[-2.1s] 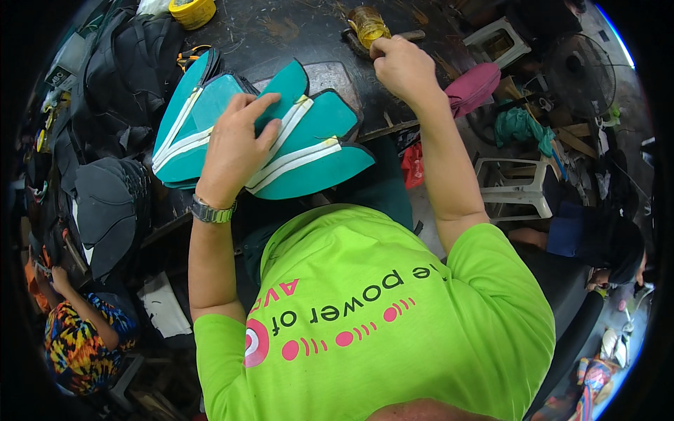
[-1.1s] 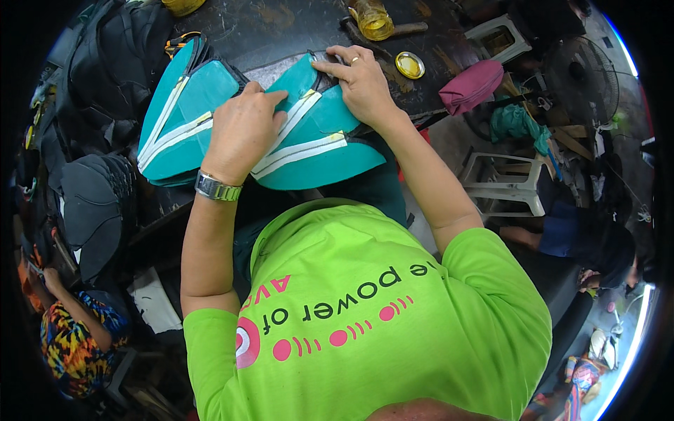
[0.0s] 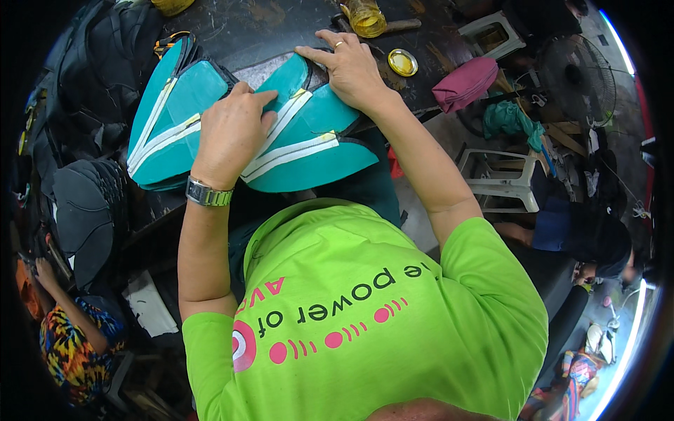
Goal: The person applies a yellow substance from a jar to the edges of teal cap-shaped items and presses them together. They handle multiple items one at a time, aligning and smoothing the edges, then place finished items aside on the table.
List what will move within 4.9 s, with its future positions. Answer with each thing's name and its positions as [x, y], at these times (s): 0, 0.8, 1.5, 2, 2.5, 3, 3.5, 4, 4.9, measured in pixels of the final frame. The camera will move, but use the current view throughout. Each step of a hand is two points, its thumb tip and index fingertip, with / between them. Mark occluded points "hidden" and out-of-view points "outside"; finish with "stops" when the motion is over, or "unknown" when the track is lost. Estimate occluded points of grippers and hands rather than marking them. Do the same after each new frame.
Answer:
teal fabric piece with white stripes: [302, 129] [281, 122] [306, 106] [312, 67] [293, 55] stops
left hand: [269, 116]/[271, 94] [250, 109]/[262, 72] [307, 182]/[304, 169] [347, 119]/[312, 77] [254, 86]/[265, 49] [255, 88]/[266, 58] [254, 86]/[263, 57] [255, 87]/[262, 60] [256, 77]/[262, 59]
right hand: [331, 60]/[300, 51] [377, 58]/[368, 41] [371, 51]/[368, 37] [342, 82]/[352, 43] [345, 74]/[329, 59] [343, 77]/[318, 64] [354, 89]/[326, 84] [355, 87]/[326, 74] [352, 93]/[326, 81]

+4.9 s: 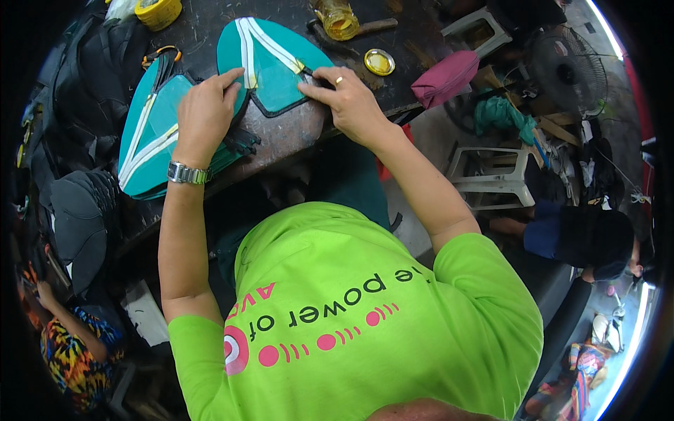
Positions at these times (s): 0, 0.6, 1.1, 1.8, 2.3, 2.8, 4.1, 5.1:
teal fabric piece with white stripes: [270, 65] [227, 54] [241, 81] [232, 107] [241, 104] [241, 103] [253, 65] [194, 42]
left hand: [234, 87]/[240, 69] [208, 90]/[203, 72] [281, 116]/[278, 99] [219, 158]/[213, 130] [231, 152]/[226, 140] [231, 153]/[226, 142] [226, 93]/[216, 43] [209, 83]/[187, 65]
right hand: [329, 95]/[302, 86] [345, 51]/[342, 35] [359, 59]/[355, 37] [317, 111]/[336, 43] [312, 92]/[312, 52] [296, 96]/[298, 72] [302, 126]/[285, 112] [262, 112]/[318, 31]

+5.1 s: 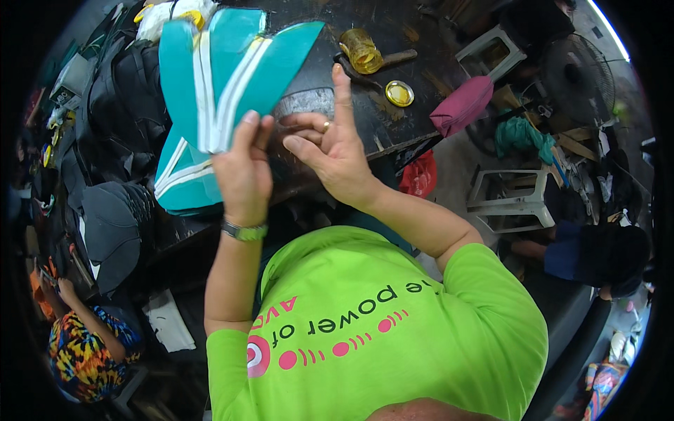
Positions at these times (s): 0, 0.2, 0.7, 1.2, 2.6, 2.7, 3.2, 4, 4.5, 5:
teal fabric piece with white stripes: [230, 74] [276, 67] outside hidden hidden hidden hidden hidden hidden hidden
teal fabric piece with white stripes: [187, 168] [187, 168] [187, 168] [202, 145] [304, 161] [305, 160] [307, 162] [294, 143] [291, 136] [290, 131]
left hand: [246, 115]/[224, 95] [315, 128]/[303, 100] [185, 186]/[163, 169] [173, 176]/[149, 167] [282, 157]/[279, 139] [282, 158]/[279, 141] [282, 157]/[278, 141] [255, 160]/[254, 133] [269, 149]/[253, 107] [269, 142]/[258, 103]
right hand: [295, 144]/[343, 69] [311, 79]/[368, 25] outside outside [321, 109]/[314, 91] [322, 112]/[315, 97] [321, 148]/[311, 132] [325, 137]/[323, 120] [373, 79]/[369, 69] [346, 118]/[326, 108]

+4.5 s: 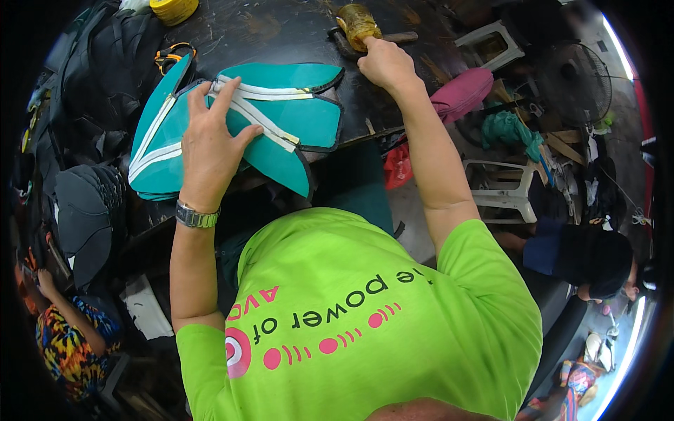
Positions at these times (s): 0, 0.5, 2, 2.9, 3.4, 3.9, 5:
teal fabric piece with white stripes: [276, 114] [275, 108] [282, 94] [276, 85] [279, 85] [279, 94] [257, 94]
left hand: [251, 126]/[236, 80] [250, 119]/[242, 76] [244, 92]/[249, 57] [258, 93]/[249, 49] [257, 93]/[247, 49] [243, 73]/[241, 51] [243, 127]/[235, 98]
right hand: [368, 58]/[364, 47] [336, 96]/[316, 85] [364, 63]/[363, 46] [318, 105]/[304, 89] [340, 131]/[326, 113] [361, 94]/[348, 91] [305, 129]/[320, 95]

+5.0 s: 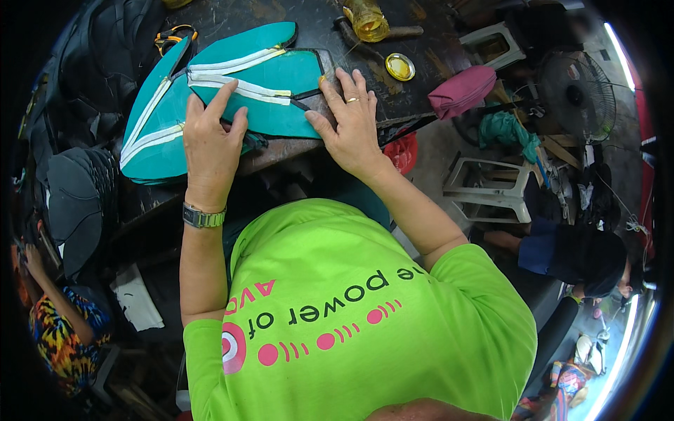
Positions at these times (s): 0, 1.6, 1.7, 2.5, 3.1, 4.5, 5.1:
teal fabric piece with white stripes: [258, 79] [275, 63] [275, 63] [275, 63] [276, 66] outside outside
left hand: [242, 111]/[235, 80] [249, 93]/[250, 55] [248, 91]/[251, 53] [248, 91]/[249, 53] [249, 91]/[249, 53] [256, 123]/[264, 104] [279, 161]/[286, 155]
right hand: [306, 116]/[323, 82] [299, 117]/[286, 95] [299, 120]/[282, 99] [320, 164]/[307, 141] [319, 176]/[305, 148] unknown

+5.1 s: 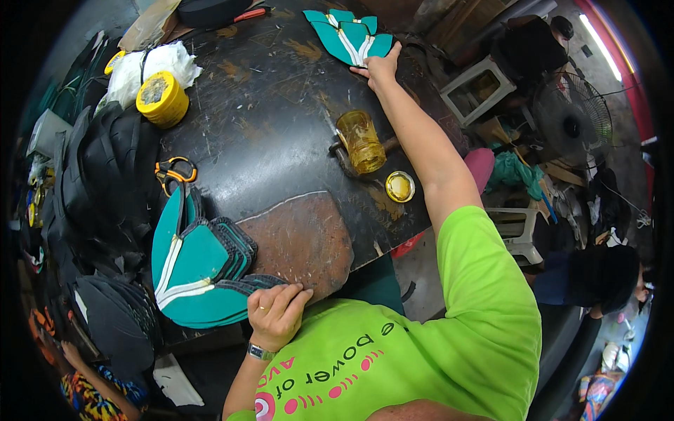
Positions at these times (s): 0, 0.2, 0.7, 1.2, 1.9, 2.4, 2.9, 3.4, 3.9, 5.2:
teal fabric piece with white stripes: [352, 42] [352, 37] [347, 48] [349, 39] [346, 15] [362, 31] hidden hidden hidden hidden
teal fabric piece with white stripes: [192, 265] [192, 265] [192, 265] [192, 265] [192, 265] [192, 265] [192, 265] [191, 249] [281, 276] [285, 269]
left hand: [301, 296]/[306, 292] [301, 299]/[307, 295] [301, 301]/[308, 294] [302, 302]/[310, 295] [305, 312]/[308, 299] [308, 310]/[311, 297] [175, 263]/[147, 244] [170, 251]/[133, 237] [256, 251]/[234, 215] [266, 248]/[261, 232]
right hand: [365, 62]/[399, 42] [382, 52]/[409, 34] [369, 62]/[400, 41] [340, 60]/[338, 31] [349, 36]/[343, 14] [365, 41]/[363, 19] [373, 195]/[378, 157] [359, 179]/[369, 151] [391, 225]/[383, 210] [327, 212]/[322, 186]

